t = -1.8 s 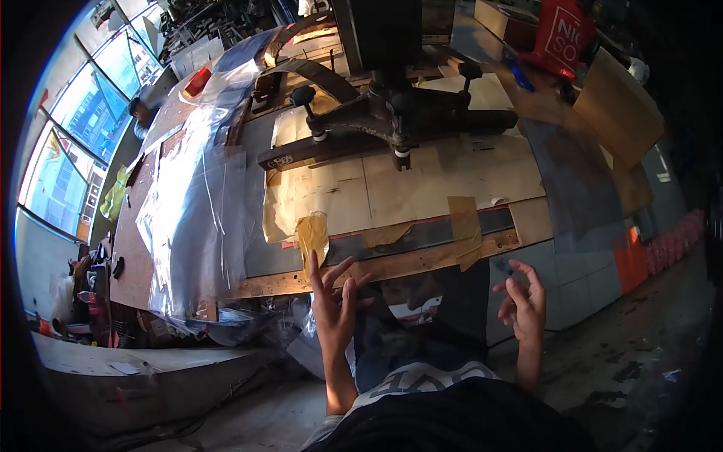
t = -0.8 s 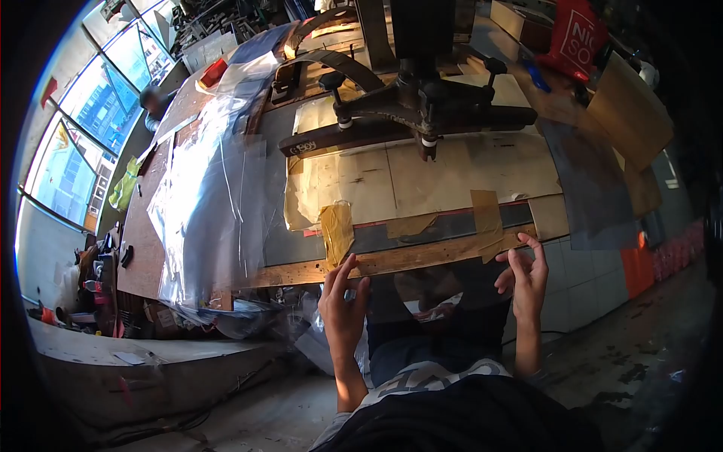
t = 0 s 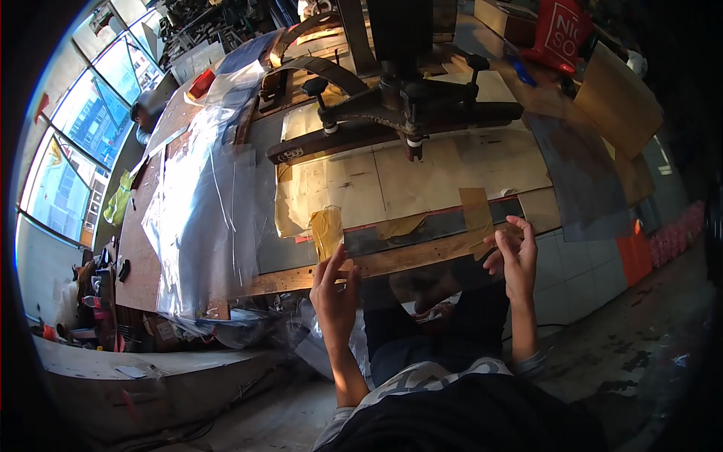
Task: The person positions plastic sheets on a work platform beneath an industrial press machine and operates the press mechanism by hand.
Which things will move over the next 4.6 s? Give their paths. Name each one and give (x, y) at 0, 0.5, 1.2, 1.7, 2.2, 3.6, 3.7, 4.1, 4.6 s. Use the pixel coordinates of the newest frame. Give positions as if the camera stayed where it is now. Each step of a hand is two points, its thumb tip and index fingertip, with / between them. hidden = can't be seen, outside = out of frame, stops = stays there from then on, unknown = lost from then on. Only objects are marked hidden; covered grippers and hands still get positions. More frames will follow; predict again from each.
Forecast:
right hand: (500, 230)/(506, 218) (498, 224)/(505, 217) (502, 227)/(504, 221) (501, 223)/(502, 217) (512, 223)/(521, 212) (452, 268)/(458, 238) (452, 267)/(458, 238) (453, 267)/(457, 247) (519, 252)/(512, 236)

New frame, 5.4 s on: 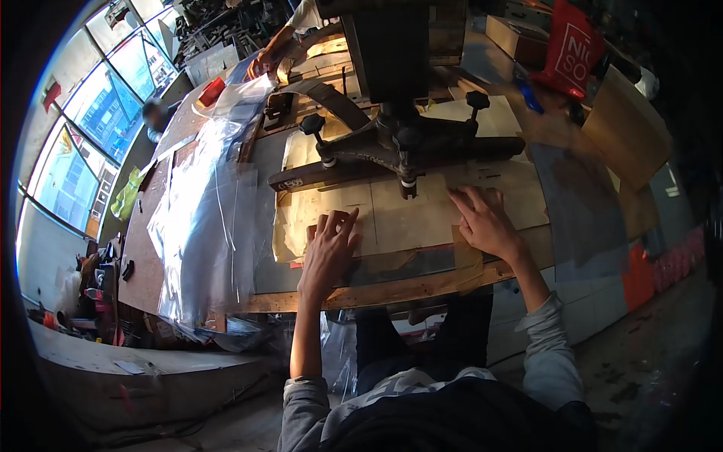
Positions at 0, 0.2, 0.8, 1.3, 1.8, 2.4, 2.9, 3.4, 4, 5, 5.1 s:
left hand: (356, 239)/(355, 209) (362, 237)/(360, 210) (362, 251)/(363, 234) (390, 294)/(364, 245) (366, 234)/(346, 199) (369, 219)/(350, 190) (369, 226)/(345, 197) (368, 223)/(345, 196) (364, 217)/(343, 189) stops
right hand: (463, 221)/(452, 191) (463, 219)/(442, 191) (467, 220)/(462, 217) (470, 252)/(479, 225) (445, 205)/(453, 182) (459, 189)/(461, 174) (454, 209)/(467, 184) (454, 207)/(465, 181) (452, 204)/(465, 181) stops

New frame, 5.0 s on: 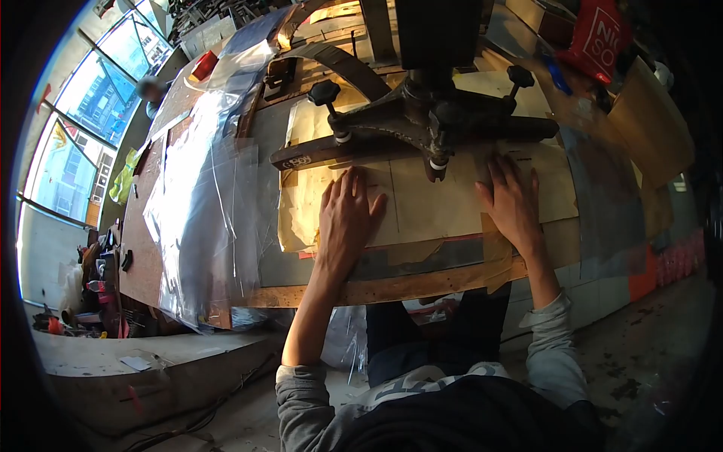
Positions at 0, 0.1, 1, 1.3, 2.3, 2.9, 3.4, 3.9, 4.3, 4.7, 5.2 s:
clear plastic sheet: (430, 224) (434, 223) (432, 223) (431, 223) (425, 264) (427, 264) (428, 265) (422, 277) (420, 298) (422, 337) (425, 337)
left hand: (383, 200)/(357, 169) (384, 199)/(358, 169) (381, 194)/(362, 165) (381, 195)/(362, 166) (387, 294)/(389, 273) (387, 297)/(390, 274) (388, 296)/(390, 275) (393, 302)/(380, 290) (328, 345)/(331, 308) (374, 325)/(347, 300) (357, 325)/(339, 300)
right hand: (480, 184)/(495, 158) (479, 184)/(494, 158) (481, 181)/(493, 153) (480, 181)/(494, 154) (482, 279)/(482, 245) (485, 275)/(482, 244) (486, 274)/(483, 244) (462, 296)/(466, 269) (509, 309)/(507, 293) (479, 381)/(481, 356) (499, 323)/(495, 315)

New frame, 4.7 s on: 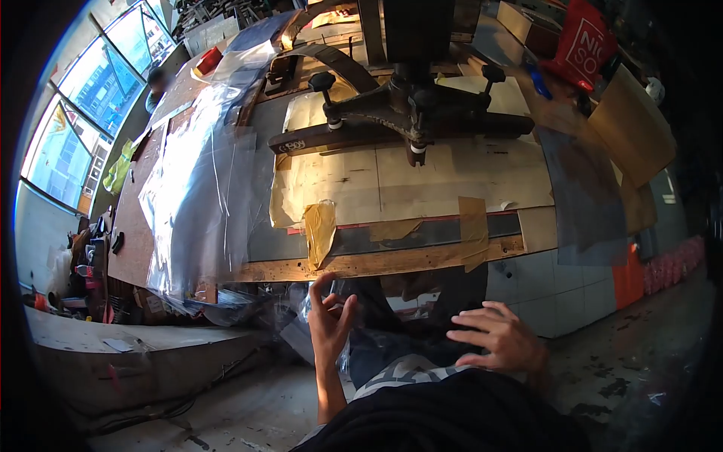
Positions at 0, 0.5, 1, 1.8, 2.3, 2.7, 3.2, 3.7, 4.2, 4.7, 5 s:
clear plastic sheet: (401, 311) (405, 313) (454, 276) (493, 171) (500, 172) (491, 170) (433, 283) (426, 253) (417, 247) (417, 232) (418, 229)
left hand: (355, 299)/(331, 274) (338, 298)/(322, 273) (370, 269)/(331, 235) (381, 243)/(329, 192) (381, 246)/(325, 193) (370, 242)/(325, 197) (361, 273)/(333, 243) (355, 237)/(351, 223) (347, 230)/(343, 216) (348, 215)/(345, 202) (349, 215)/(347, 201)
right hand: (459, 356)/(461, 330) (478, 302)/(474, 296) (573, 273)/(562, 230) (652, 168)/(625, 142) (658, 179)/(613, 147) (642, 167)/(590, 143) (507, 269)/(519, 238) (496, 219)/(497, 207) (489, 211)/(488, 200) (487, 198)/(486, 187) (487, 195)/(487, 184)

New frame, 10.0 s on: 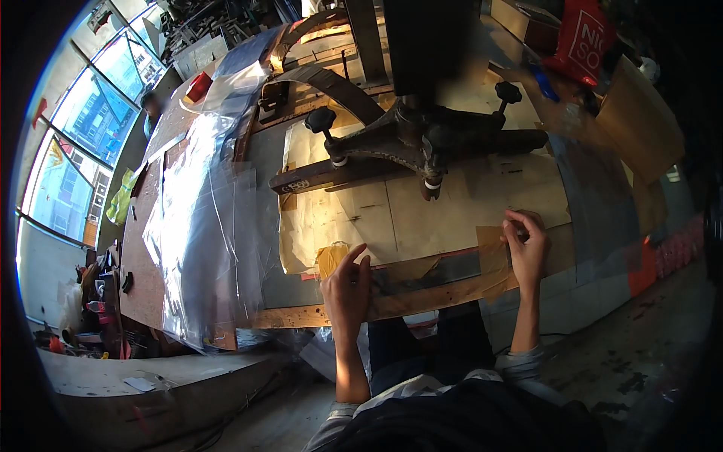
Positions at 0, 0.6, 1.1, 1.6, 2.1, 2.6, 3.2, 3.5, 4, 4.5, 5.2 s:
clear plastic sheet: (436, 266) (436, 266) (435, 266) (436, 265) (436, 265) (436, 266) (437, 266) (439, 271) (451, 328) (441, 343) (491, 306)
left hand: (366, 259)/(361, 246) (368, 260)/(362, 246) (368, 260)/(362, 247) (368, 260)/(362, 247) (367, 260)/(362, 245) (368, 259)/(362, 244) (368, 258)/(364, 245) (365, 259)/(362, 247) (375, 320)/(366, 300) (363, 321)/(326, 294) (405, 278)/(395, 239)
right hand: (507, 222)/(507, 214) (507, 221)/(506, 215) (506, 221)/(506, 215) (506, 220)/(506, 214) (506, 220)/(506, 215) (507, 221)/(506, 215) (507, 220)/(507, 214) (505, 221)/(504, 214) (529, 276)/(526, 262) (525, 309)/(513, 287) (582, 295)/(588, 267)

